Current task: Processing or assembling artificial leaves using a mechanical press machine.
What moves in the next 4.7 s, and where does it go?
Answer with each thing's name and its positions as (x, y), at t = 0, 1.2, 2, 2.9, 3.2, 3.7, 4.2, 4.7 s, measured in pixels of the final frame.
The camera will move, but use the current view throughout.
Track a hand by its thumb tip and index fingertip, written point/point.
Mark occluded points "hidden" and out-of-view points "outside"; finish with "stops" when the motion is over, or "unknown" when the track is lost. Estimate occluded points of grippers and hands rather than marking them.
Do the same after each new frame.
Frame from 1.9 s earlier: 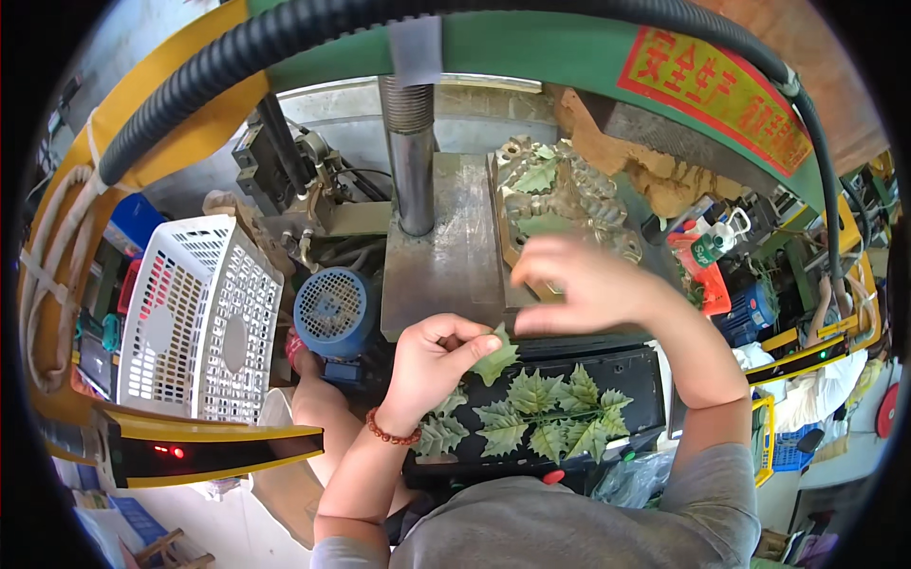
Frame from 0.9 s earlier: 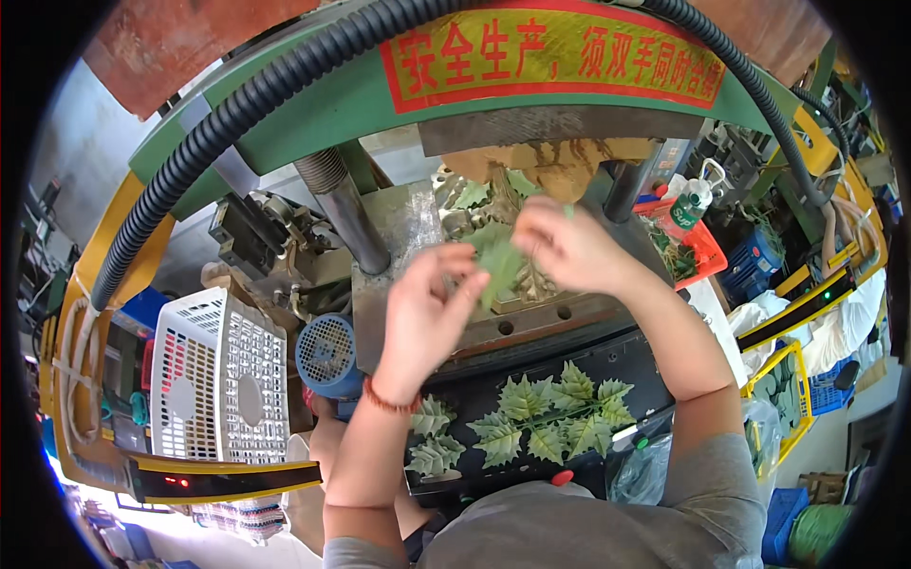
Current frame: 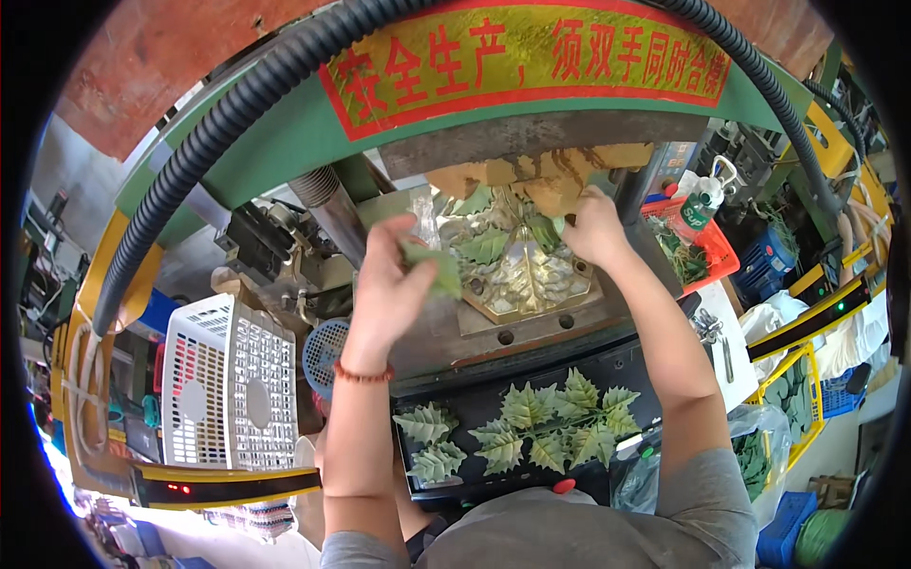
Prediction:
green artificial leaf: (438, 270) (512, 335) (530, 272) (532, 280) (532, 280) (532, 280) (532, 280) hidden
green artificial leaf: (542, 228) (542, 236) (548, 234) (556, 245) (556, 245) (556, 245) (556, 245) hidden
artificial leaf sprig: hidden hidden hidden (498, 193) (501, 195) (543, 419) (574, 398) (574, 398)
left hand: (426, 264)/(413, 221) (449, 345)/(448, 333) (528, 318)/(540, 288) (527, 232)/(516, 240) (508, 270)/(502, 274) (468, 492)/(463, 491) (465, 507)/(450, 511) (495, 490)/(483, 488)
right hand: (560, 210)/(564, 199) (540, 344)/(534, 337) (567, 238)/(559, 233) (545, 183)/(538, 168) (541, 139)/(541, 119) (596, 432)/(610, 434) (643, 455)/(661, 452) (627, 437)/(636, 430)

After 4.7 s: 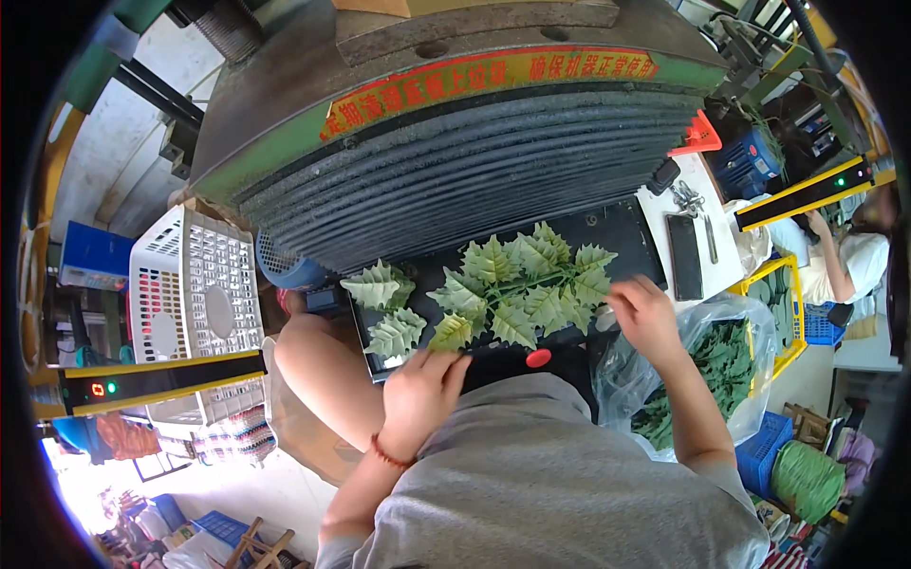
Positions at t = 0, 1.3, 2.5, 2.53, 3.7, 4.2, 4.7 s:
green artificial leaf: hidden (494, 313) (456, 326) (469, 333) (450, 293) (464, 271) (413, 169)
left hand: (461, 366)/(448, 365) (485, 298)/(480, 295) (450, 326)/(456, 329) (454, 331)/(460, 331) (427, 330)/(410, 312) (458, 291)/(450, 272) (407, 175)/(405, 175)
right hand: (606, 306)/(616, 298) (518, 327)/(515, 307) (538, 363)/(533, 354) (531, 349)/(529, 339) (471, 300)/(469, 296) (479, 281)/(486, 275) outside

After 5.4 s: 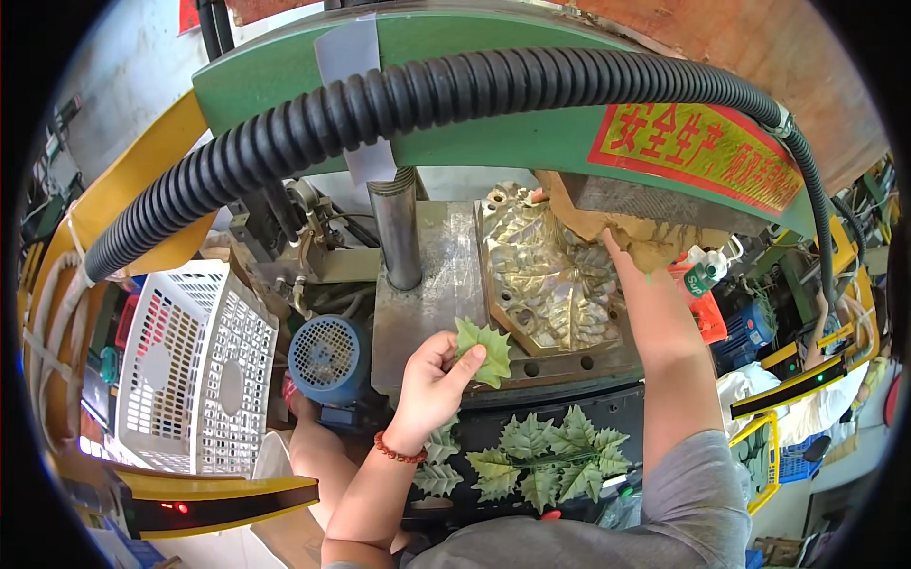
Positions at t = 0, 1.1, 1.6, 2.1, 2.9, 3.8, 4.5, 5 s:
green artificial leaf: (484, 353) (477, 360) (530, 278) stops
green artificial leaf: hidden hidden hidden (478, 406) (517, 403) (480, 411) (486, 400) (513, 413)
green artificial leaf: hidden hidden hidden hidden hidden (561, 223) (578, 232) (578, 232)
green artificial leaf: hidden hidden hidden hidden hidden hidden (516, 433) (591, 268)
left hand: (480, 351)/(480, 350) (473, 361)/(473, 350) (497, 399)/(491, 380) (463, 397)/(457, 389) (497, 386)/(502, 391) (466, 385)/(472, 388) (466, 377)/(466, 385) (503, 396)/(496, 384)
right hand: (631, 176)/(601, 155) (525, 233)/(522, 218) (532, 265)/(529, 257) (527, 298)/(534, 283) (529, 396)/(525, 384) (565, 207)/(572, 195) (544, 445)/(549, 442) (611, 247)/(612, 247)

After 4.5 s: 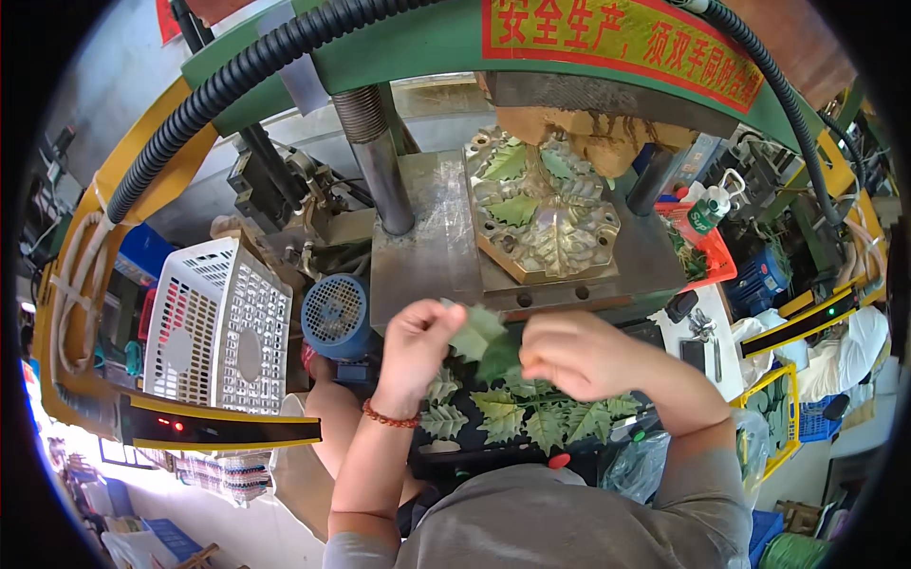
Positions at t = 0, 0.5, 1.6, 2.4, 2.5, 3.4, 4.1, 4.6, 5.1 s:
green artificial leaf: (477, 331) (502, 340) (532, 294) (552, 239) (551, 239) (554, 241) (554, 241) (554, 241) hidden
green artificial leaf: (501, 357) (579, 200) (586, 207) (564, 205) (563, 206) (573, 205) (573, 205) hidden hidden
artificial leaf sprig: hidden hidden hidden hidden hidden (532, 169) (553, 398) stops
left hand: (455, 309)/(456, 317) (490, 324)/(482, 312) (510, 301)/(509, 293) (531, 288)/(550, 261) (528, 286)/(546, 256) (540, 218)/(527, 230) (464, 477)/(447, 484) (456, 474)/(437, 481) (491, 457)/(472, 471)
right hand: (530, 370)/(535, 366) (594, 175)/(596, 176) (567, 295)/(553, 299) (585, 218)/(579, 211) (585, 219)/(577, 211) (557, 121)/(567, 102) (616, 391)/(625, 389) (631, 441)/(648, 441) (603, 440)/(613, 429)

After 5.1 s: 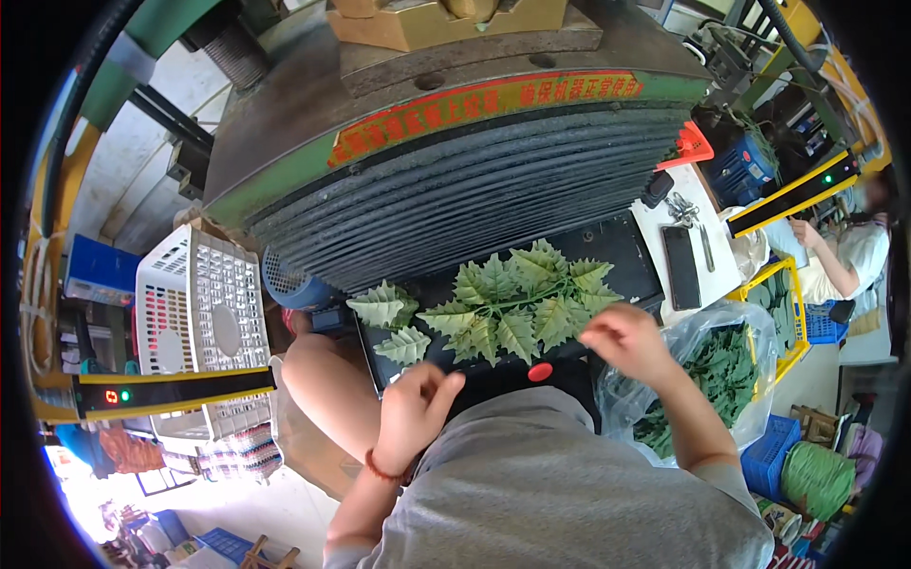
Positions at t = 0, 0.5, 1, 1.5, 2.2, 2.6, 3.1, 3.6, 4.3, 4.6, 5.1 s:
green artificial leaf: hidden hidden (482, 398) (440, 355) (462, 308) (469, 308) (475, 298) (477, 254) (479, 179) hidden hidden
green artificial leaf: hidden (455, 324) (391, 334) (420, 309) hidden hidden hidden hidden (409, 214) (415, 214) (401, 213)
left hand: (456, 379)/(440, 398) (435, 292)/(437, 305) (398, 293)/(393, 306) (405, 292)/(399, 306) (451, 333)/(450, 327) (437, 326)/(434, 322) (443, 324)/(441, 320) unknown
right hand: (581, 345)/(592, 332) (469, 319)/(465, 305) (492, 363)/(485, 355) (473, 337)/(480, 329) (478, 293)/(470, 290) (477, 289)/(468, 284) (484, 289)/(479, 284) unknown

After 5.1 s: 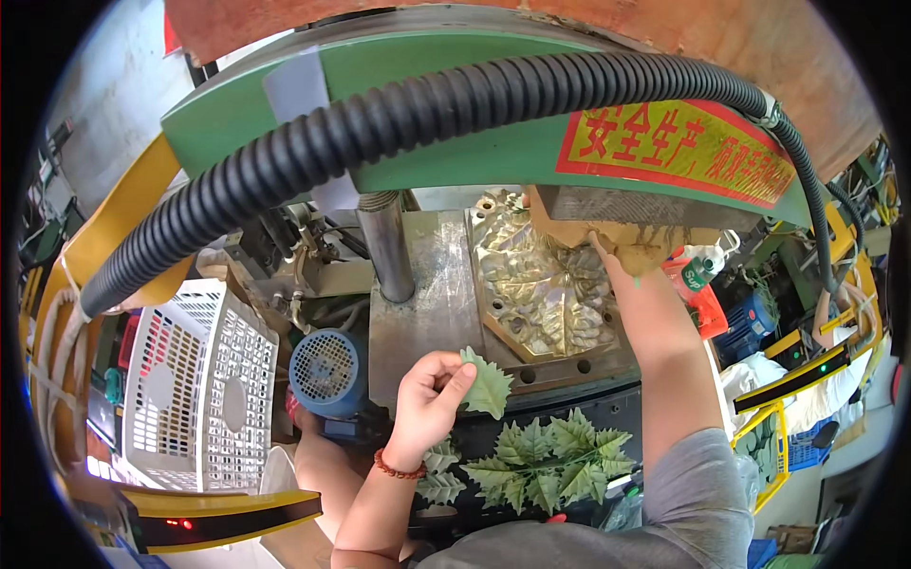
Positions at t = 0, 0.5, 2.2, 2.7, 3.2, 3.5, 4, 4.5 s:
green artificial leaf: (485, 384) (487, 384) (469, 389) (477, 397) (526, 276) (524, 284) stops
small stack of green leaves: hidden hidden hidden hidden (461, 432) (452, 429) (474, 423) (510, 450)
left hand: (465, 369)/(465, 368) (472, 371)/(472, 369) (446, 381)/(444, 381) (461, 383)/(459, 379) (454, 408)/(453, 398) (441, 401)/(443, 393) (466, 409)/(462, 409) (406, 367)/(398, 370)
right hand: (617, 148)/(594, 143) (547, 169)/(537, 168) (521, 236)/(514, 232) (492, 378)/(497, 374) (539, 266)/(533, 259) (541, 277)/(524, 275) (493, 393)/(497, 380) (528, 432)/(531, 428)

